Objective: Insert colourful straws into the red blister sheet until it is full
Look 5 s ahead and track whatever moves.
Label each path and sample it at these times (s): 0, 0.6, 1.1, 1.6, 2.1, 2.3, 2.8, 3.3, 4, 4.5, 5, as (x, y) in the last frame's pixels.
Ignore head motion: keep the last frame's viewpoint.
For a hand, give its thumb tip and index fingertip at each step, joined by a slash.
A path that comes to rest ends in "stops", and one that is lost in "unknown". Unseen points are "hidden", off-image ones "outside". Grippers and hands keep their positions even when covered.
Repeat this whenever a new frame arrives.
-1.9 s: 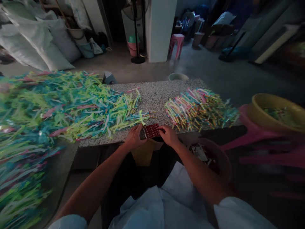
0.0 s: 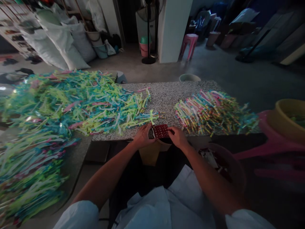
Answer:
straw with yellow-green ribbon: (152, 119) (152, 119) (152, 119) (154, 124) (166, 130) (168, 129) (168, 131) (173, 118) (163, 116) (157, 118) (155, 117)
left hand: (155, 139)/(153, 124) (155, 139)/(153, 124) (156, 139)/(153, 124) (156, 138)/(153, 125) (157, 138)/(158, 130) (158, 139)/(159, 130) (158, 140)/(162, 132) (158, 140)/(162, 133) (158, 140)/(163, 132) (157, 140)/(162, 132) (157, 136)/(158, 132)
right hand: (169, 131)/(167, 130) (169, 131)/(167, 130) (168, 131)/(166, 130) (164, 128)/(159, 125) (166, 128)/(159, 123) (169, 129)/(165, 127) (163, 137)/(161, 135) (163, 126)/(165, 128) (157, 124)/(158, 126) (156, 125)/(156, 124) (187, 120)/(190, 121)

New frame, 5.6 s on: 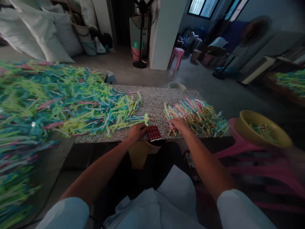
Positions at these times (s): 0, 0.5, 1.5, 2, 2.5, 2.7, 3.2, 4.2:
straw with yellow-green ribbon: (167, 113) (162, 120) (154, 122) (154, 125) (161, 116) (165, 115) (160, 117) (160, 117)
right hand: (169, 121)/(171, 125) (153, 127)/(152, 126) (147, 131)/(149, 130) (147, 132)/(150, 132) (155, 126)/(158, 130) (165, 121)/(169, 124) (194, 113)/(195, 113) (148, 131)/(150, 131)

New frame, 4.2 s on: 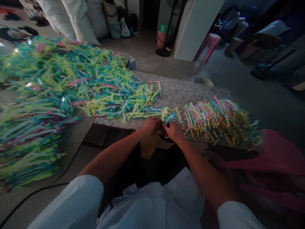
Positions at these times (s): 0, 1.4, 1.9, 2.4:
straw with blue ribbon: (170, 118) (166, 116) (158, 116) (158, 117)

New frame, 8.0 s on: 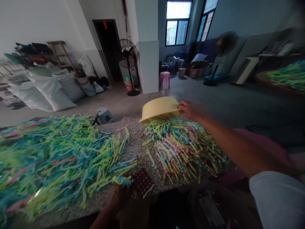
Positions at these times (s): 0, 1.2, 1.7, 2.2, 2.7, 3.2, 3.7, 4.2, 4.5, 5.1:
straw with yellow-green ribbon: (119, 180) (126, 169) (125, 172) (130, 170) (131, 169) (132, 167) (134, 165) (136, 167) stops
straw with blue ribbon: (127, 182) (130, 173) (130, 173) (134, 170) (135, 169) (136, 168) (140, 166) stops
yellow plastic basin: (160, 109) (298, 129) (276, 145) (252, 163) (252, 163) (252, 163) (252, 163) hidden hidden hidden
left hand: (129, 184)/(128, 185) (130, 182)/(131, 183) (131, 182)/(132, 182) (132, 182)/(132, 182) (133, 180)/(133, 180) (133, 179)/(135, 177) (134, 178)/(136, 175) (130, 182)/(135, 173) (133, 183)/(135, 176) (133, 181)/(135, 176)
right hand: (179, 110)/(179, 111) outside unknown

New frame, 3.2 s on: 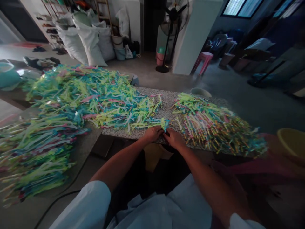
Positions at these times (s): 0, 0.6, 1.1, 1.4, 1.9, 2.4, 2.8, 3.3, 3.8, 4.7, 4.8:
straw with blue ribbon: (166, 125) (170, 125) (171, 126) (171, 126) (170, 126) (169, 125) (169, 127) (177, 122) stops
right hand: (164, 134)/(165, 134) (164, 134)/(166, 134) (165, 134)/(167, 135) (165, 135)/(166, 137) (164, 135)/(166, 136) (164, 134)/(164, 134) (164, 135)/(164, 135) (167, 129)/(168, 132) stops

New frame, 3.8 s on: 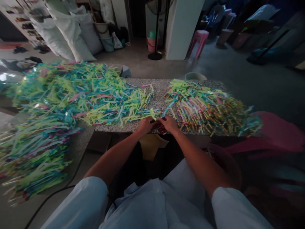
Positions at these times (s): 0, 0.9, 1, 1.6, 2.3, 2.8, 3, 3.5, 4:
straw with blue ribbon: (168, 109) (169, 109) (168, 109) (162, 107) (168, 113) (163, 112) (160, 111) (157, 112) (158, 112)

